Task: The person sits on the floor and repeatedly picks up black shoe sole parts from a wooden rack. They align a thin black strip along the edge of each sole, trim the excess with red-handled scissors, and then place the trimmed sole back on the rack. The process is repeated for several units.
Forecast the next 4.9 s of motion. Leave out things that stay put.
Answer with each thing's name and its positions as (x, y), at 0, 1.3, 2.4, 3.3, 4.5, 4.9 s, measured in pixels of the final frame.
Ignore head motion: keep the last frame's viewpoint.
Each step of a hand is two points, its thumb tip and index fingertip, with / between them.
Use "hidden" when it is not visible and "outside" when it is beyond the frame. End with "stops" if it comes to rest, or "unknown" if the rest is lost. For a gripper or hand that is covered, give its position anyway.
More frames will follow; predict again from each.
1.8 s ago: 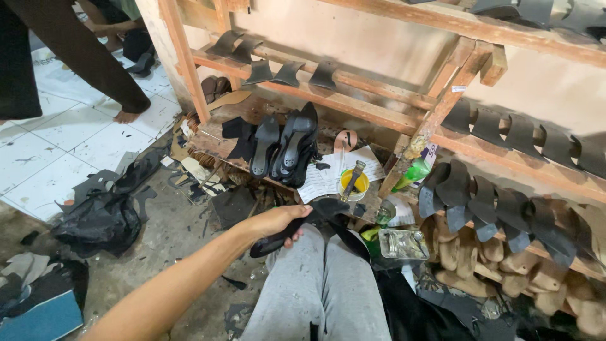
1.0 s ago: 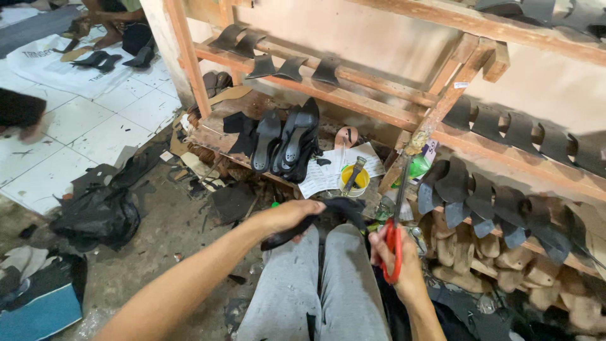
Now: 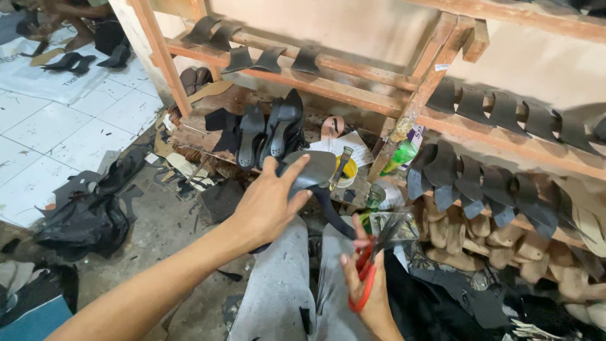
black pointed shoe sole: (294, 185) (285, 242) (277, 240) (277, 239) (314, 237) (309, 244)
red-handled scissors: (369, 258) (356, 289) (332, 258) (336, 256) (388, 232) (374, 216)
thin black strip: (335, 218) (320, 256) hidden hidden hidden hidden
left hand: (308, 196)/(306, 154) (300, 241)/(304, 246) (301, 227)/(302, 233) (300, 223)/(300, 232) (319, 233)/(316, 202) (320, 232)/(318, 206)
right hand: (340, 260)/(350, 245) (371, 286)/(347, 312) (318, 280)/(346, 251) (319, 277)/(351, 250) (344, 258)/(365, 246) (337, 238)/(354, 229)

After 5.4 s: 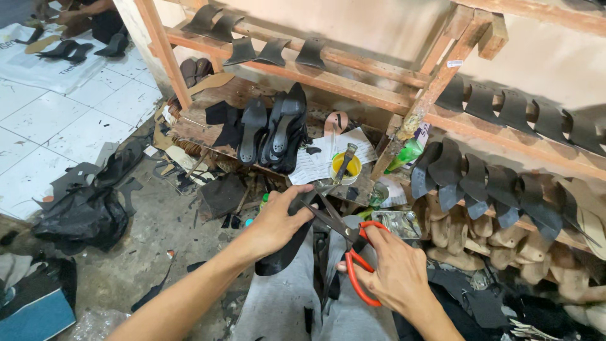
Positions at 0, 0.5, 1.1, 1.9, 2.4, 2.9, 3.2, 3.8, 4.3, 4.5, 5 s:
black pointed shoe sole: (289, 239) (285, 235) (282, 236) (283, 205) (316, 226) (317, 233) (341, 240) (332, 240) (309, 210) (305, 207) (275, 189)
left hand: (311, 211)/(309, 188) (309, 207)/(306, 191) (308, 210)/(310, 197) (268, 196)/(286, 182) (315, 218)/(313, 193) (306, 219)/(326, 205) (313, 223)/(333, 221) (322, 235)/(316, 238) (311, 224)/(302, 205) (305, 221)/(295, 205) (276, 198)/(265, 193)
right hand: (339, 267)/(363, 225) (339, 265)/(366, 239) (341, 264)/(364, 235) (325, 310)/(319, 307) (325, 228)/(329, 217) (328, 222)/(337, 212) (358, 201)/(354, 193) (343, 208)/(344, 198) (348, 191)/(335, 179) (327, 203)/(320, 204) (312, 239)/(309, 235)

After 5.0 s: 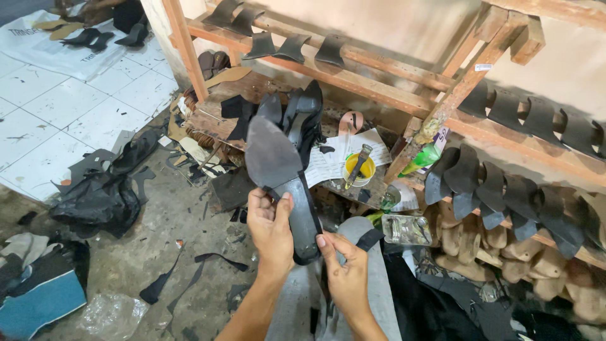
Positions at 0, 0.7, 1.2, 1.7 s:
black pointed shoe sole: (287, 187) (314, 244) (325, 245) (315, 230)
left hand: (287, 196)/(276, 190) (318, 239)/(314, 232) (320, 224)/(317, 223) (306, 210)/(304, 210)
right hand: (321, 239)/(318, 235) (355, 191)/(349, 201) (342, 193)/(333, 194) (325, 232)/(324, 244)

